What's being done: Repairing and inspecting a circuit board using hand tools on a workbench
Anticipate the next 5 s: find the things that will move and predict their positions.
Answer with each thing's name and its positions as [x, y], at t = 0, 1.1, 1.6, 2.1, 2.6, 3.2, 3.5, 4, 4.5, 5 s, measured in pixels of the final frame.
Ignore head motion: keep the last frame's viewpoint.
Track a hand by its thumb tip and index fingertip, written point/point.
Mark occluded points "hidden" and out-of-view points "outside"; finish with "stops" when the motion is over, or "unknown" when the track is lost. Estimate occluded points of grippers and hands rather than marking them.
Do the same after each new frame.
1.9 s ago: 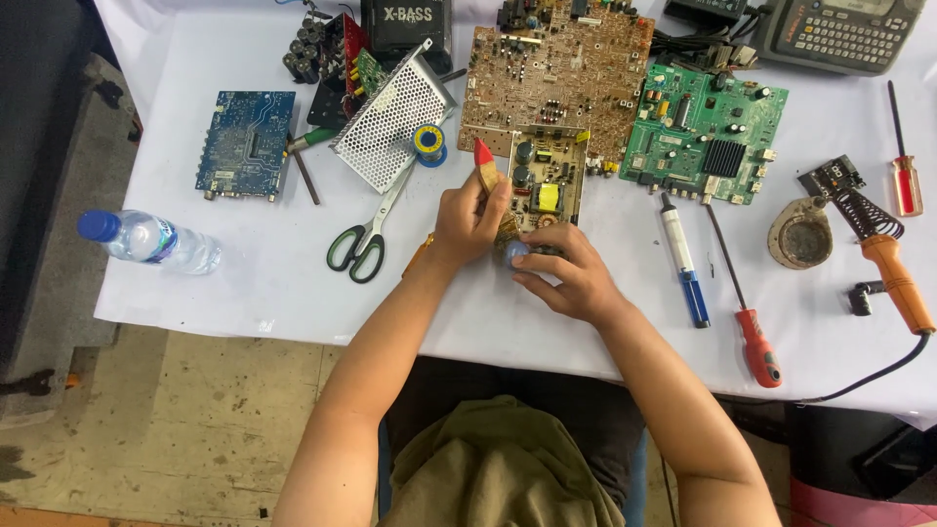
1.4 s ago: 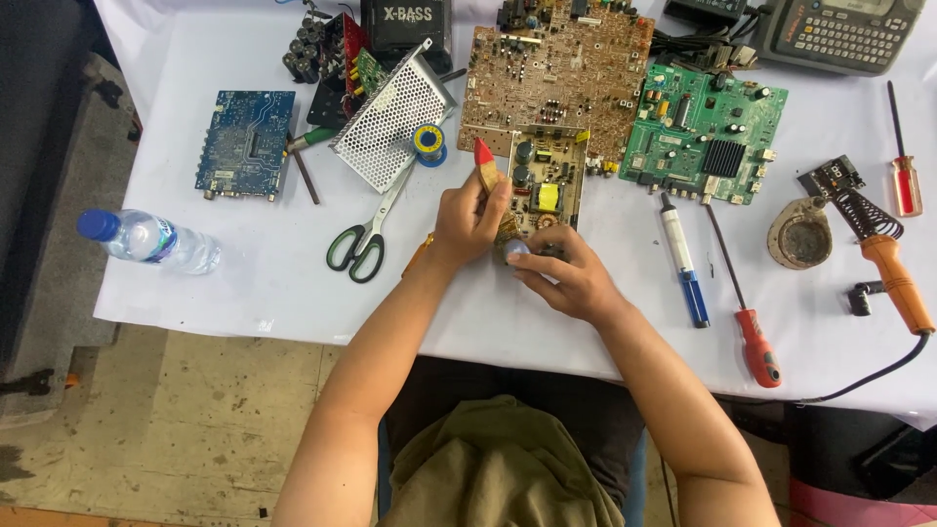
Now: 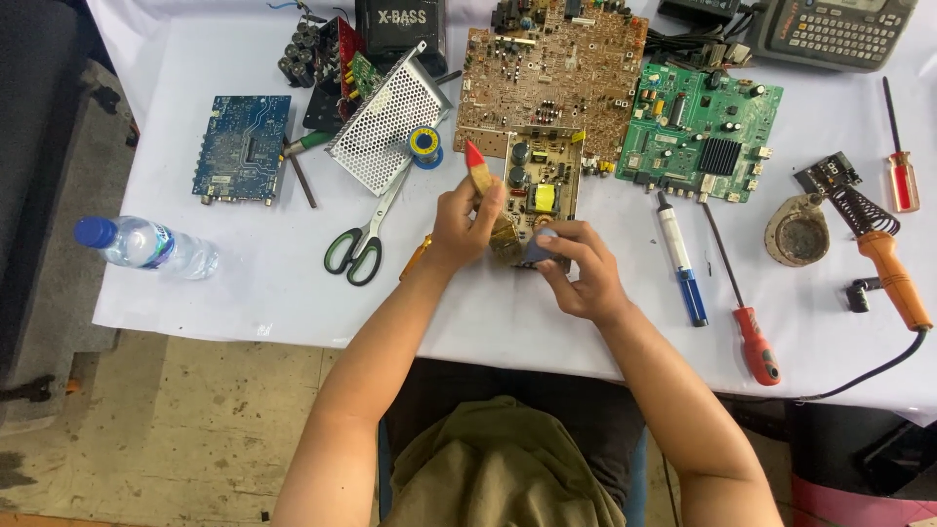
blue-handled screwdriver: [537, 247] [525, 250] [529, 243] [530, 245] [529, 247] [520, 251] [524, 257] [520, 261] [520, 252] [520, 248]
right hand: [541, 258]/[538, 239] [524, 262]/[519, 247] [529, 252]/[525, 235] [527, 255]/[527, 238] [528, 258]/[527, 243] [524, 268]/[511, 260] [525, 268]/[524, 251] [523, 270]/[516, 258] [528, 265]/[518, 252] [524, 258]/[523, 242]

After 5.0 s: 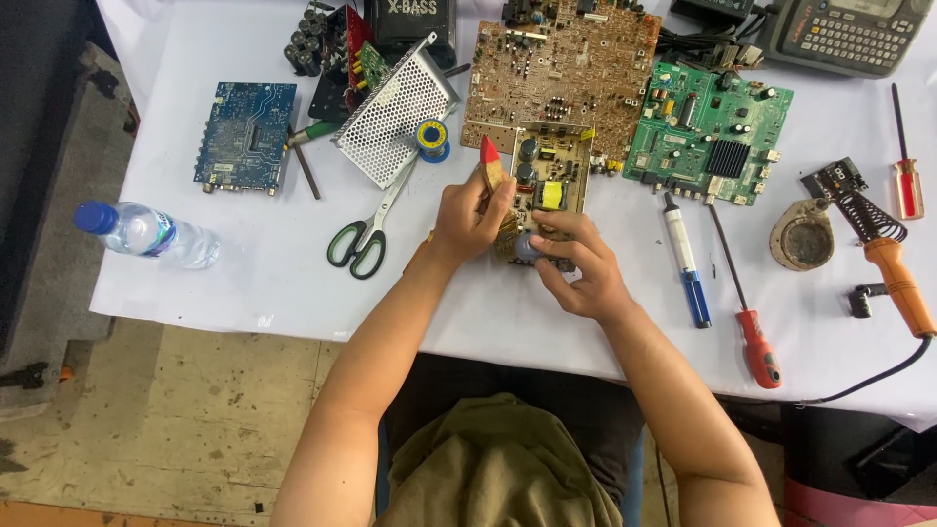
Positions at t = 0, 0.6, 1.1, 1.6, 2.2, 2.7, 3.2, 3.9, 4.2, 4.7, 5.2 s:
right hand: [531, 256]/[530, 239] [530, 256]/[531, 245] [531, 266]/[521, 249] [534, 259]/[531, 244] [549, 255]/[550, 235] [547, 251]/[546, 231] [550, 258]/[546, 241] [528, 265]/[540, 252] [537, 265]/[527, 249] [533, 274]/[529, 258] [533, 273]/[534, 257]

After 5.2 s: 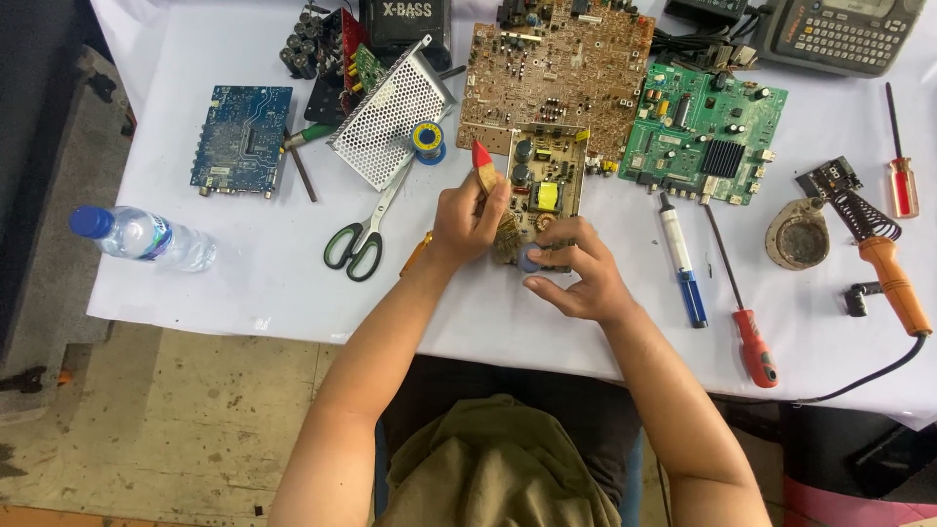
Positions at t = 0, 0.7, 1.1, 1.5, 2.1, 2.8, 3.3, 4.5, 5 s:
right hand: [529, 273]/[531, 258] [533, 274]/[515, 258] [519, 273]/[526, 258] [530, 272]/[516, 248] [527, 273]/[517, 249] [538, 262]/[521, 252] [546, 253]/[544, 233] [538, 259]/[530, 248] [531, 269]/[532, 252]

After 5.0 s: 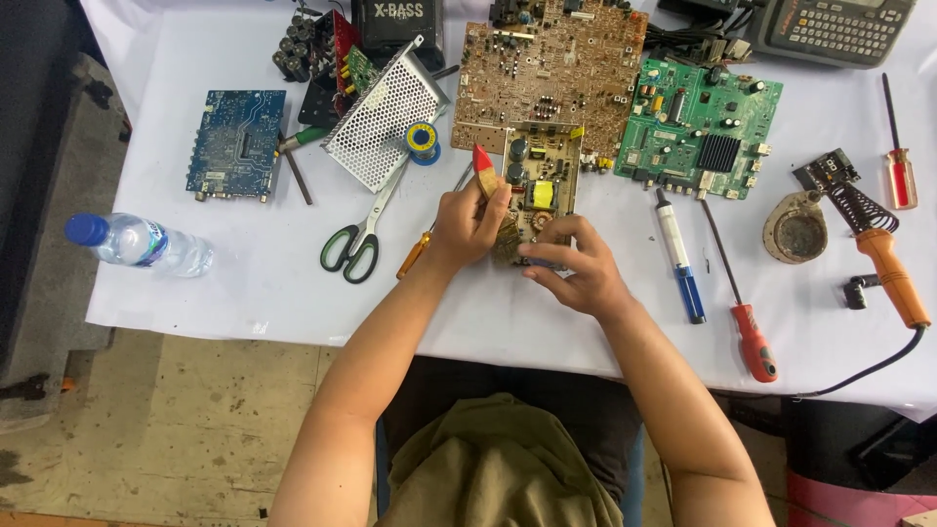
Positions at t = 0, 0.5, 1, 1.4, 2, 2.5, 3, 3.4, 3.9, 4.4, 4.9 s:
blue-handled screwdriver: [539, 261] [535, 259] [540, 262] [535, 256] [526, 260] [531, 252] [532, 253] [529, 250] [525, 251] [529, 252] [548, 243]
right hand: [526, 268]/[526, 251] [532, 267]/[518, 248] [535, 268]/[522, 254] [520, 267]/[529, 242] [539, 265]/[519, 248] [532, 268]/[525, 255] [531, 268]/[530, 252] [531, 263]/[536, 253] [529, 263]/[531, 249] [532, 267]/[539, 256] [555, 251]/[560, 232]

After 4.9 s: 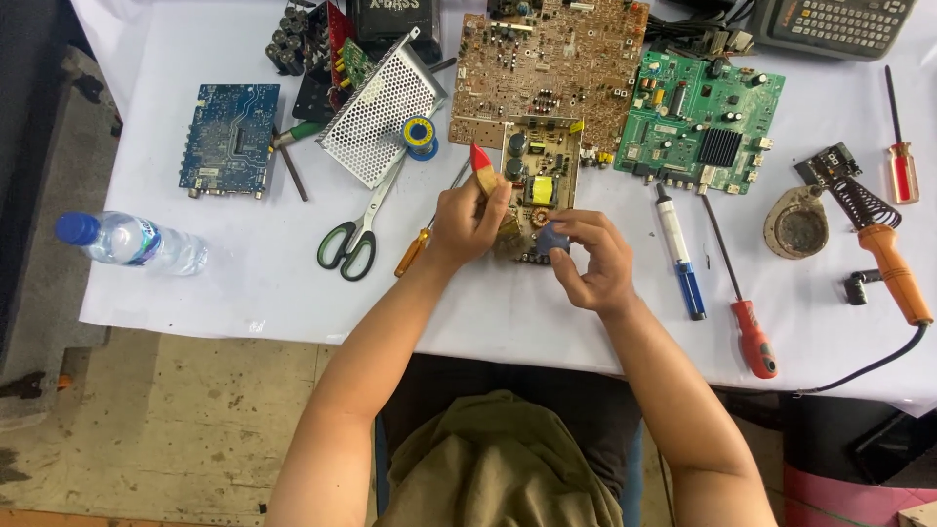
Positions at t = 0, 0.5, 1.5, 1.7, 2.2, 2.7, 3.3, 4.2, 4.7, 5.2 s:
blue-handled screwdriver: [549, 240] [550, 242] [543, 248] [539, 254] [540, 261] hidden hidden [548, 259] stops
right hand: [556, 248]/[561, 229] [552, 247]/[549, 233] [544, 259]/[541, 247] [532, 267]/[530, 257] [534, 265]/[520, 253] [528, 270]/[519, 263] [533, 271]/[526, 257] [530, 270]/[526, 250] [550, 266]/[530, 256] [522, 281]/[535, 257]

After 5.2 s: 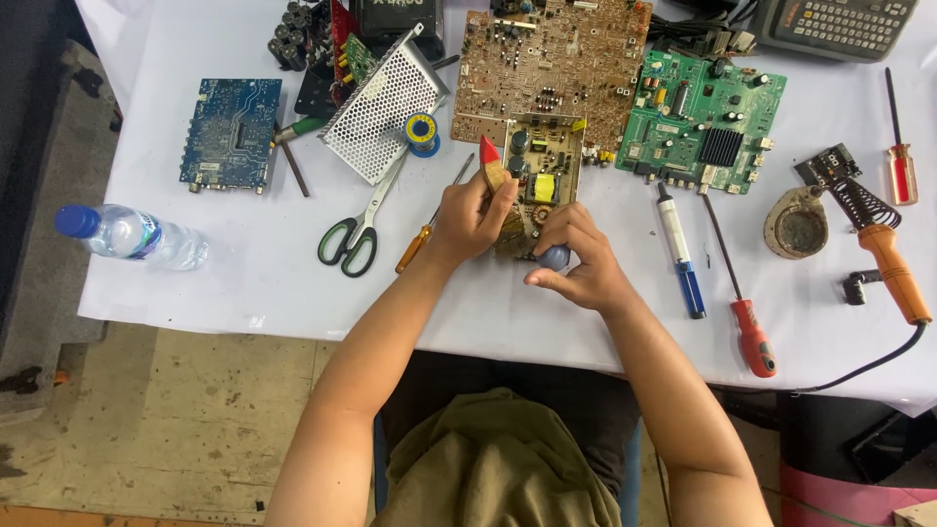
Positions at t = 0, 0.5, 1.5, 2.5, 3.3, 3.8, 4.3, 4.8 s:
blue-handled screwdriver: [553, 258] [558, 258] [568, 243] [559, 243] [556, 254] [563, 262] [554, 252] [557, 253]
right hand: [523, 278]/[537, 254] [533, 279]/[537, 253] [570, 250]/[554, 227] [556, 245]/[544, 229] [553, 258]/[535, 248] [528, 274]/[531, 262] [552, 256]/[531, 245] [542, 258]/[538, 247]

